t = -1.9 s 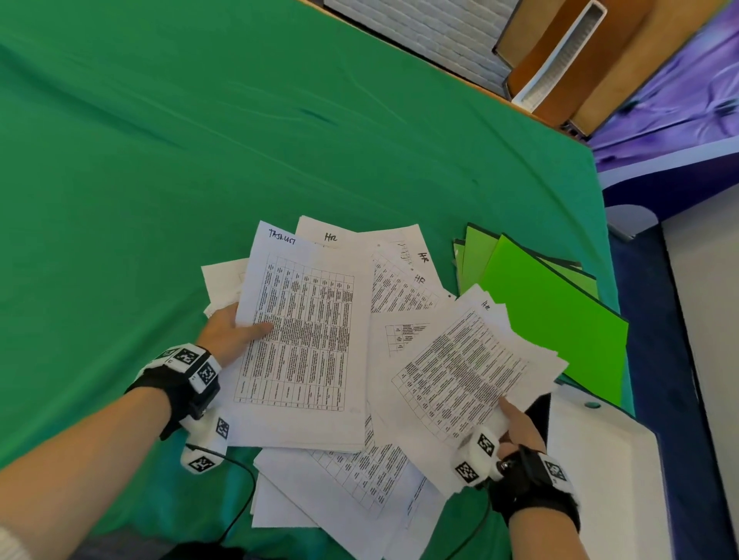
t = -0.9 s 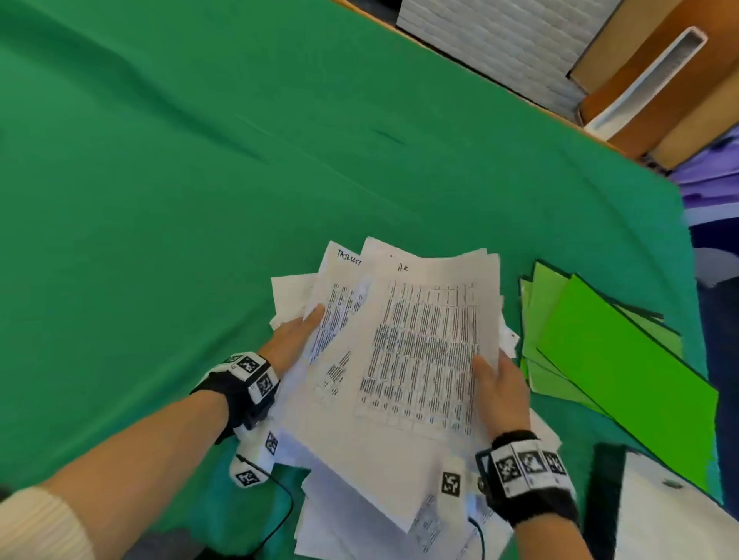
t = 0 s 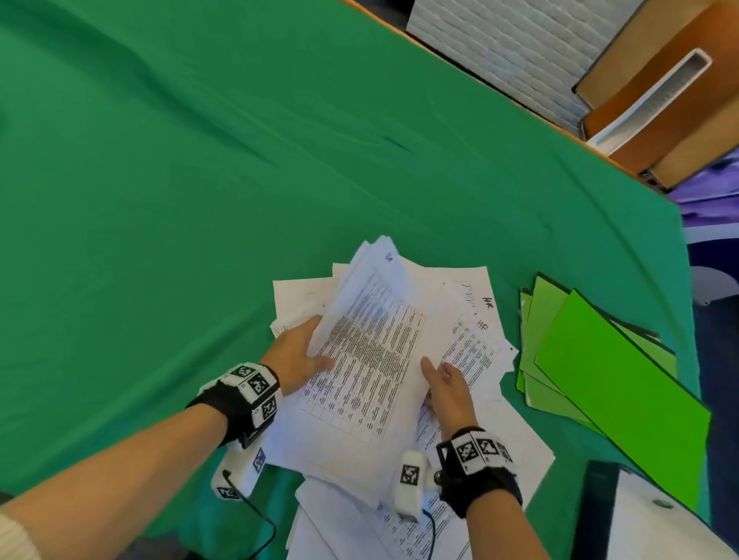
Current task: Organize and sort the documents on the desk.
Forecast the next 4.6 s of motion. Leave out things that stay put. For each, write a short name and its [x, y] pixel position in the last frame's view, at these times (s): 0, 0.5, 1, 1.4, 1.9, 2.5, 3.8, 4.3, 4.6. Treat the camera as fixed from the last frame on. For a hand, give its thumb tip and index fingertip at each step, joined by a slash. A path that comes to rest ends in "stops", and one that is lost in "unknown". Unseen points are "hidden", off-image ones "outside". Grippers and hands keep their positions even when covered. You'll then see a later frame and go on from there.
stack of white printed documents: [364, 364] [476, 277] [436, 295] [323, 345] [318, 343] [314, 345] [306, 355] [310, 375] [309, 374]
printed table sheet marked HR: [471, 352] [451, 361] [438, 366] [430, 370] [494, 346] [323, 347] [305, 355] hidden hidden
few HR table sheets and form: [460, 291] [460, 291] [460, 291] [460, 291] [460, 291] [460, 291] [536, 326] [403, 328] [418, 352]
left hand: [339, 364]/[334, 319] [407, 310]/[383, 264] [381, 290]/[369, 279] [290, 323]/[282, 301] [297, 324]/[288, 307] [305, 322]/[297, 309] [269, 327]/[277, 315] [301, 351]/[292, 320] [297, 332]/[289, 316]
right hand: [421, 356]/[440, 361] [488, 329]/[506, 312] [451, 330]/[465, 310] [454, 398]/[479, 409] [535, 381]/[538, 389] [371, 359]/[376, 360] [585, 395]/[575, 378] [457, 371]/[474, 369] [462, 400]/[477, 399]

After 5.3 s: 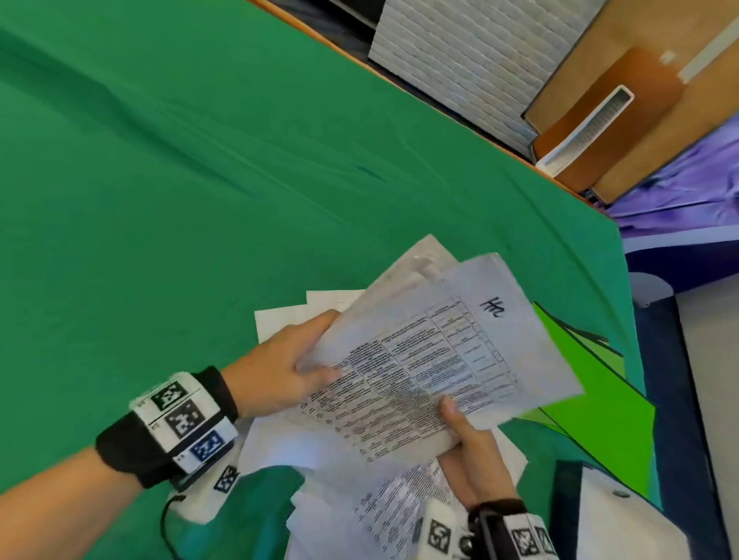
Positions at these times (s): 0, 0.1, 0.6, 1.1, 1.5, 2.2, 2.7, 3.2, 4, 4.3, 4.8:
stack of white printed documents: [421, 364] [448, 362] [512, 394] [560, 455] [549, 459] [560, 466] [488, 453] [458, 524] [419, 465] [428, 466] [436, 458]
sheets topped by HR admin form: [294, 318] [294, 318] [294, 318] [368, 383] [377, 350] [339, 292] [340, 286] [396, 417] [424, 469] [433, 475] [438, 466]
left hand: [349, 373]/[360, 330] [369, 365]/[369, 334] [433, 382]/[429, 356] [348, 356]/[336, 328] [373, 322]/[369, 279] [310, 272]/[307, 263] [302, 305]/[309, 297] [348, 390]/[357, 369] [397, 424]/[401, 390] [416, 446]/[420, 412] [402, 425]/[392, 407]
right hand: [442, 410]/[428, 391] [442, 399]/[457, 375] [481, 431]/[482, 430] [584, 494]/[586, 490] [576, 501]/[579, 492] [576, 501]/[577, 499] [518, 485]/[519, 477] [470, 480]/[499, 462] [467, 475]/[469, 464] [461, 474]/[487, 474] [475, 469]/[478, 456]

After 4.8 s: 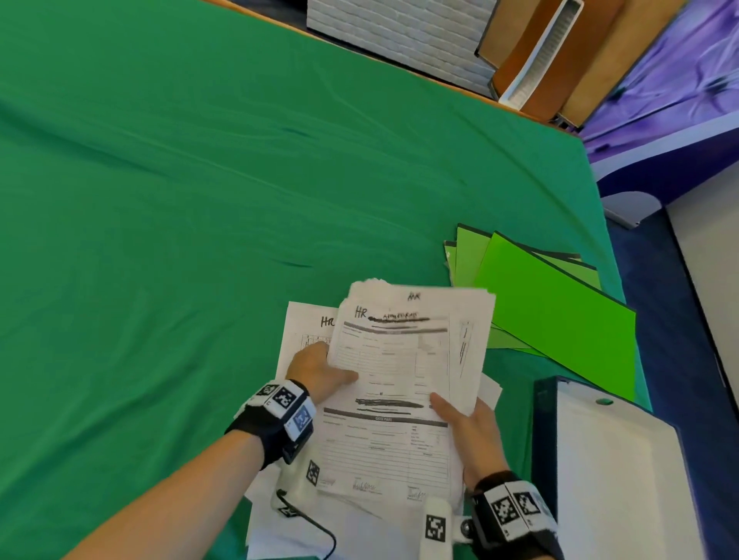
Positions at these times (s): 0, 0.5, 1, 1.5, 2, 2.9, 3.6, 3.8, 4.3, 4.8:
stack of white printed documents: [395, 398] [448, 233] [413, 268] [411, 252] [293, 308] [274, 344] [277, 339] [319, 388] [332, 390] [306, 388]
loose pile of HR table sheets: [303, 346] [303, 346] [303, 346] [303, 346] [303, 346] [489, 351] [341, 354] [341, 387] [375, 405] [312, 386]
left hand: [358, 373]/[346, 358] [367, 274]/[355, 247] [368, 270]/[354, 243] [343, 266]/[339, 263] [236, 307]/[238, 292] [222, 327]/[227, 314] [245, 349]/[250, 339] [269, 338]/[270, 336] [281, 373]/[264, 350] [280, 373]/[265, 348]
right hand: [434, 399]/[437, 387] [472, 319]/[476, 302] [423, 305]/[438, 294] [440, 305]/[438, 296] [471, 430]/[493, 438] [543, 374]/[564, 359] [416, 343]/[430, 342] [399, 367]/[413, 366] [445, 388]/[449, 392] [362, 369]/[377, 361]

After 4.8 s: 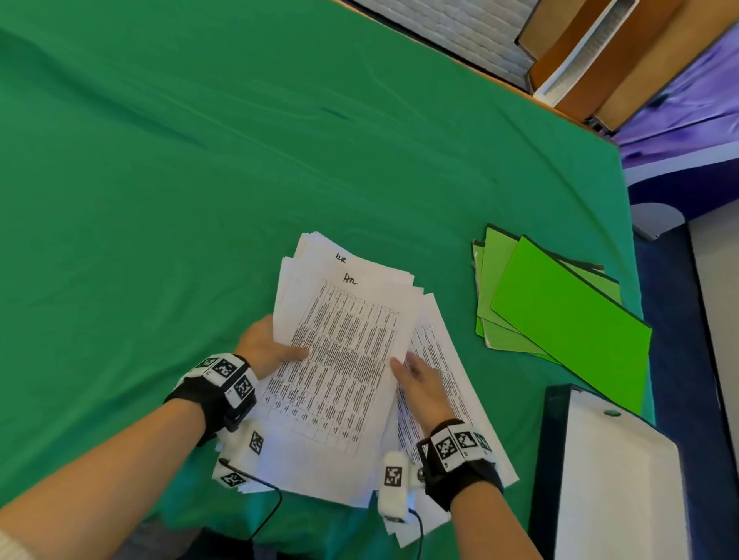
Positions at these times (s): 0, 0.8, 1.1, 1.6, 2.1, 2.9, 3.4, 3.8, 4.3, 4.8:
stack of white printed documents: [333, 372] [327, 369] [316, 374] [383, 336] [500, 255] [468, 300] [495, 292] [493, 288] [482, 282] [492, 274]
thin bunch of HR table sheets: [445, 393] [531, 333] [372, 353] hidden hidden hidden hidden hidden hidden hidden
left hand: [311, 355]/[295, 329] [304, 341]/[298, 324] [298, 300]/[286, 313] [366, 326]/[372, 282] [414, 280]/[403, 226] [448, 276]/[393, 216] [497, 156]/[427, 162] [476, 143]/[423, 160] [492, 168]/[444, 171] [452, 259]/[428, 233]
right hand: [389, 360]/[401, 353] [587, 354]/[578, 350] [420, 376]/[422, 382] [411, 344]/[417, 345] [527, 321]/[540, 325] [479, 338]/[513, 315] [589, 304]/[568, 289] [617, 285]/[578, 294] [502, 310]/[536, 288] [500, 299]/[528, 284]

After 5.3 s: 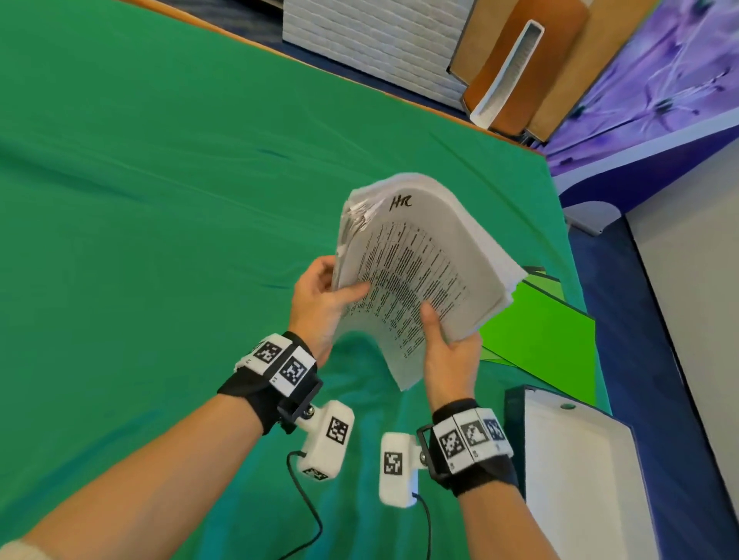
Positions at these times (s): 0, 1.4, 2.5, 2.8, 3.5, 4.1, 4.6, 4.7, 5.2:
stack of white printed documents: [416, 275] [399, 428] [426, 429] [423, 431] [413, 432] [418, 434] stops
left hand: [371, 291]/[354, 268] [357, 402]/[353, 389] [406, 389]/[386, 374] [431, 382]/[414, 410] [397, 329]/[392, 323] [423, 344]/[402, 335] [434, 356]/[419, 360] [406, 331]/[403, 310] [425, 318]/[407, 329]
right hand: [425, 309]/[435, 297] [446, 457]/[457, 463] [414, 403]/[441, 397] [420, 397]/[434, 399] [446, 412]/[459, 364] [439, 398]/[442, 389] [458, 407]/[450, 414] [460, 408]/[455, 421] [459, 416]/[464, 375]

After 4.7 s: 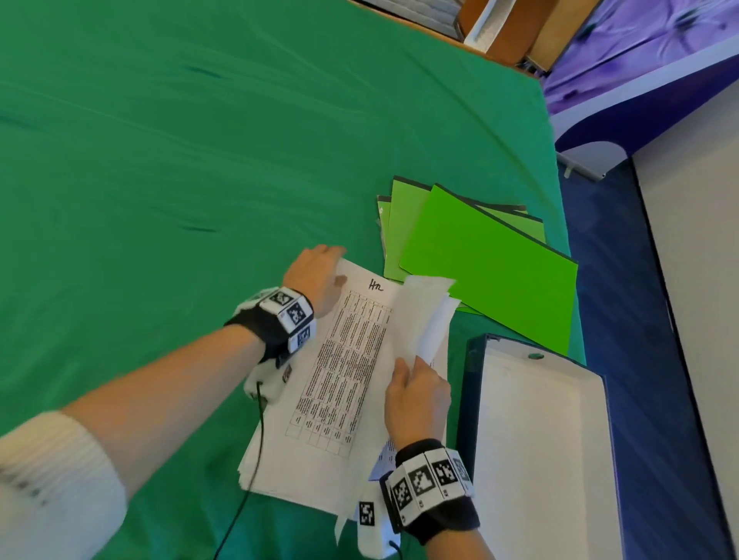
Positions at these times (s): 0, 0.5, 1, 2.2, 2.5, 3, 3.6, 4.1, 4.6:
left hand: [346, 276]/[345, 251] [365, 259]/[347, 273] [376, 313]/[381, 329] [356, 315]/[343, 312] [383, 325]/[369, 358] [345, 275]/[341, 265] [357, 264]/[343, 265] [344, 331]/[336, 346] [386, 305]/[372, 317]
right hand: [402, 360]/[397, 375] [400, 369]/[408, 323] [375, 367]/[383, 359] [382, 356]/[385, 364] [351, 363]/[370, 356] [411, 382]/[443, 337] [399, 376]/[396, 366] [373, 364]/[386, 366] [396, 386]/[395, 391]

